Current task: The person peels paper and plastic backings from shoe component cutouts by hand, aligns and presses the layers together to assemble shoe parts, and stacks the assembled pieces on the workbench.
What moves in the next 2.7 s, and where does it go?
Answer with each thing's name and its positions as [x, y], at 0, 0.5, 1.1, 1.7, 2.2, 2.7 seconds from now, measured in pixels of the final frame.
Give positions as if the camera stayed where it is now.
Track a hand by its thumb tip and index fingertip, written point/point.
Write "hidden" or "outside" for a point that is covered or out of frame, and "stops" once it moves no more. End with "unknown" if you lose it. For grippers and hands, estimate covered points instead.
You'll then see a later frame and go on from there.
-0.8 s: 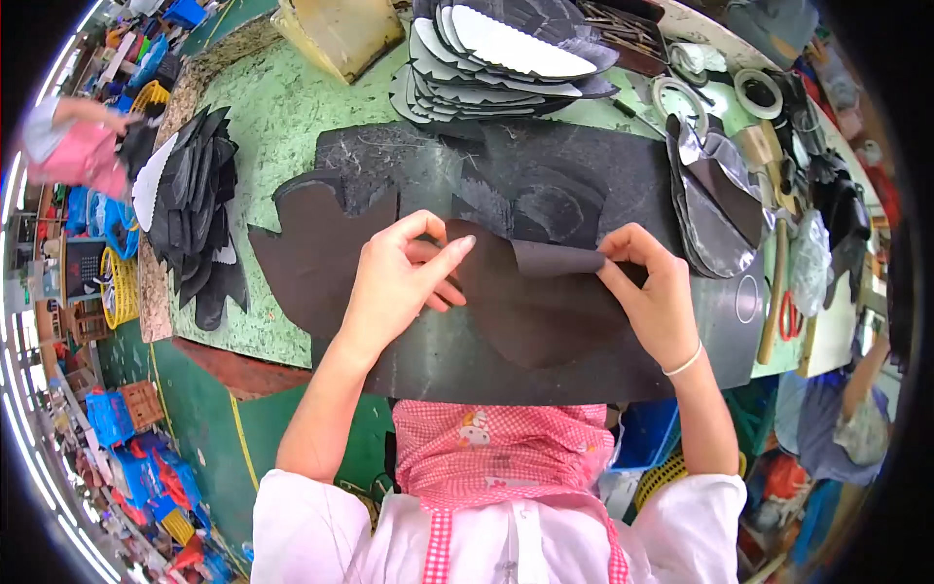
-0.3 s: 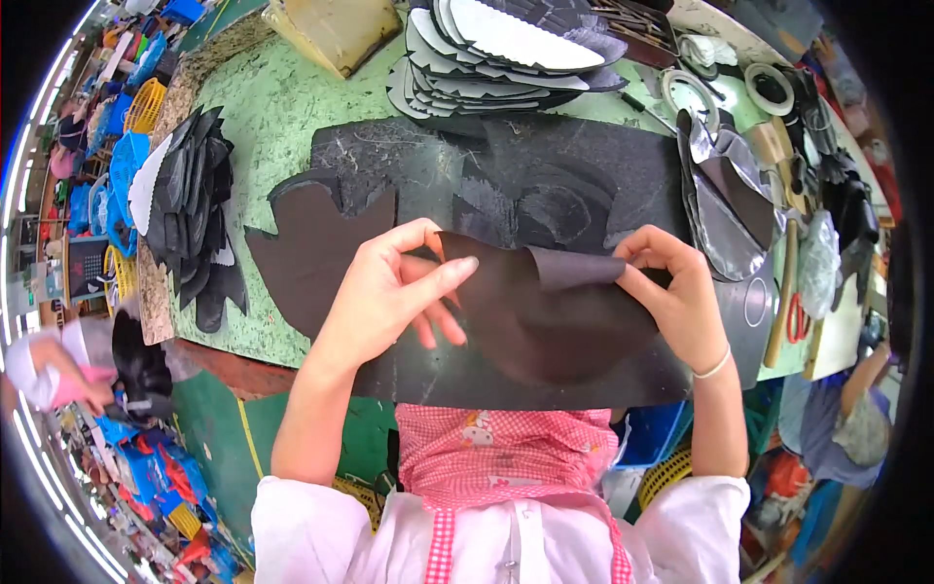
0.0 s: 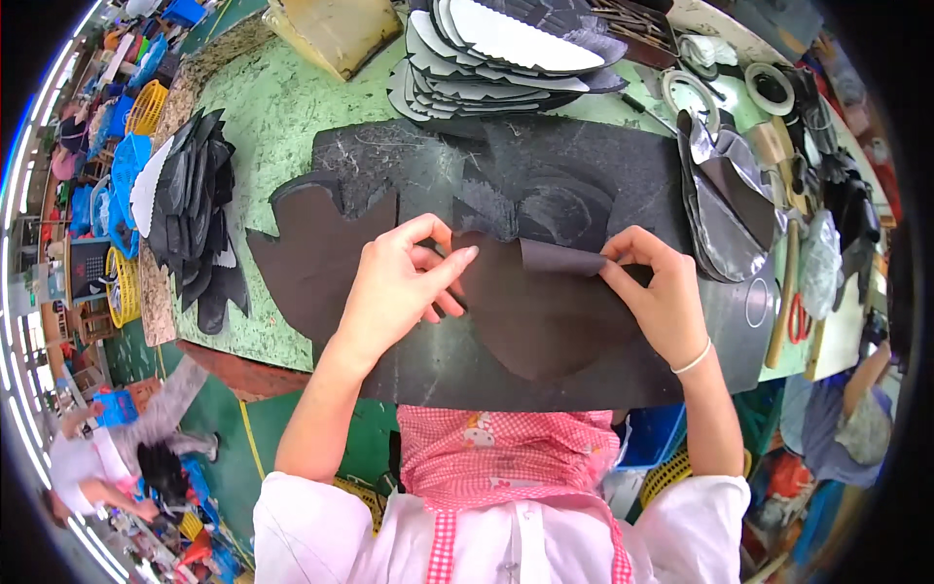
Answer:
brown fabric cutout: [540, 310] [551, 303] [562, 284] [404, 270] [343, 255] [343, 255]
black shoe upper piece: [547, 213] [547, 213] [547, 213] [391, 232] [347, 169] [347, 169]
brown cutout with glossy plastic backing: [734, 190] [734, 190] [734, 190] [723, 178] [651, 286] [637, 308]
left hand: [473, 256]/[453, 256] [585, 386]/[598, 287] [560, 283]/[556, 182] [350, 218]/[326, 183] [588, 375]/[581, 354] [612, 363]/[595, 369]
right hand: [606, 268]/[612, 255] [630, 267]/[639, 242] [589, 338]/[633, 248] [762, 208]/[774, 200] [643, 328]/[649, 317] [633, 369]/[633, 351]

